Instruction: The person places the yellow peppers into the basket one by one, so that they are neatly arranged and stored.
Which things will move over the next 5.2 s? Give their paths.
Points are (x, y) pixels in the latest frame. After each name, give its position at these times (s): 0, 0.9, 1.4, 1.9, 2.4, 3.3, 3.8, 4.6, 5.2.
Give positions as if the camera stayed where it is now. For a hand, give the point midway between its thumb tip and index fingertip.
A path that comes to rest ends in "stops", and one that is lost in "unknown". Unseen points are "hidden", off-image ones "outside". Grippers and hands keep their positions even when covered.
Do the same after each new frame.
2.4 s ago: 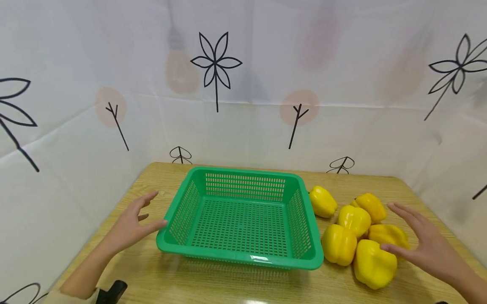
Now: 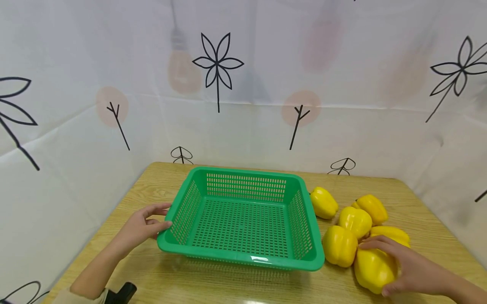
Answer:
yellow bell pepper: (375, 269) (380, 261) (379, 251) (371, 238) (357, 224) (331, 208) (316, 203) (288, 193) (264, 192)
right hand: (378, 271) (384, 264) (384, 254) (374, 242) (360, 228) (335, 211) (321, 206) (292, 197) (269, 194)

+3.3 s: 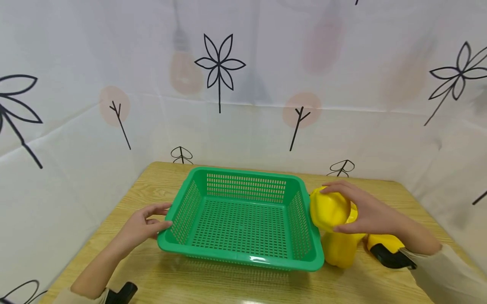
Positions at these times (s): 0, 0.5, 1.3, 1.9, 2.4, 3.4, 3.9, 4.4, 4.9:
yellow bell pepper: (330, 209) (316, 203) (288, 194) (264, 192) (244, 195) (220, 203) (212, 202) stops
right hand: (335, 212) (321, 207) (292, 197) (269, 194) (249, 195) (224, 203) (223, 199) (221, 193) (227, 186)

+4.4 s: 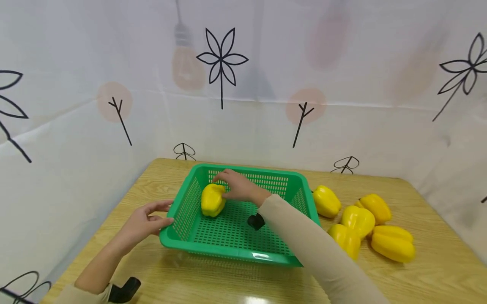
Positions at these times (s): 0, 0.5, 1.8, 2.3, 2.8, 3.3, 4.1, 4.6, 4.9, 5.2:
yellow bell pepper: (346, 241) (346, 241) (346, 241) (346, 241) (346, 241) (346, 241) (346, 241) (356, 251) stops
right hand: (224, 191) (230, 184) (275, 185) (297, 188) (316, 196) (329, 205) (342, 225) (343, 238) (342, 247) (341, 250)

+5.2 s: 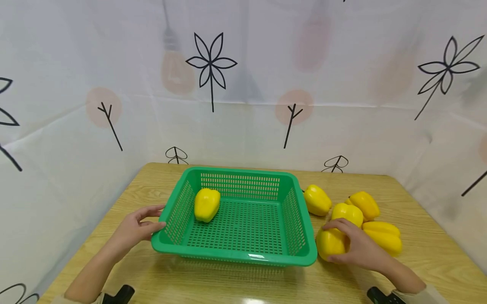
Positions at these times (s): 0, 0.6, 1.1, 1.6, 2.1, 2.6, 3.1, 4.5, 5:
yellow bell pepper: (333, 243) (333, 245) (334, 238) (335, 229) (335, 220) (331, 211) (318, 204) (273, 193) (257, 192)
right hand: (331, 246) (331, 244) (333, 238) (334, 227) (337, 218) (331, 208) (320, 203) (274, 192) (257, 192)

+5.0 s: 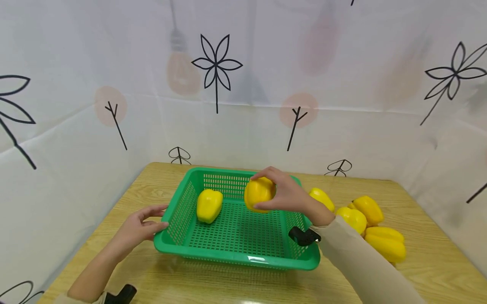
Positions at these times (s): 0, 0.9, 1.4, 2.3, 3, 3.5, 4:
yellow bell pepper: (260, 194) (238, 195) (233, 205) stops
right hand: (260, 194) (236, 196) (232, 207) (236, 201) (240, 188) (251, 190) (268, 197)

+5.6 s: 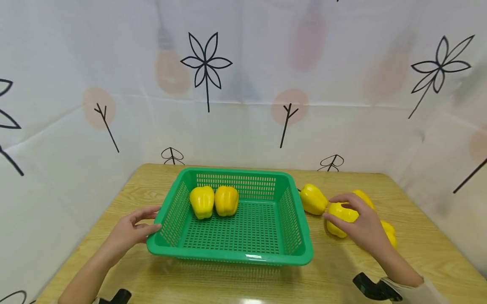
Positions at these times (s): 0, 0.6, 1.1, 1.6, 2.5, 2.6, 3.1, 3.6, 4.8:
yellow bell pepper: (388, 234) (388, 234) (388, 234) (375, 235) (373, 231) (372, 231) (374, 229) (377, 222) (363, 202)
right hand: (334, 210) (355, 214) (373, 223) (378, 229) (377, 231) (376, 231) (378, 229) (381, 221) (368, 198)

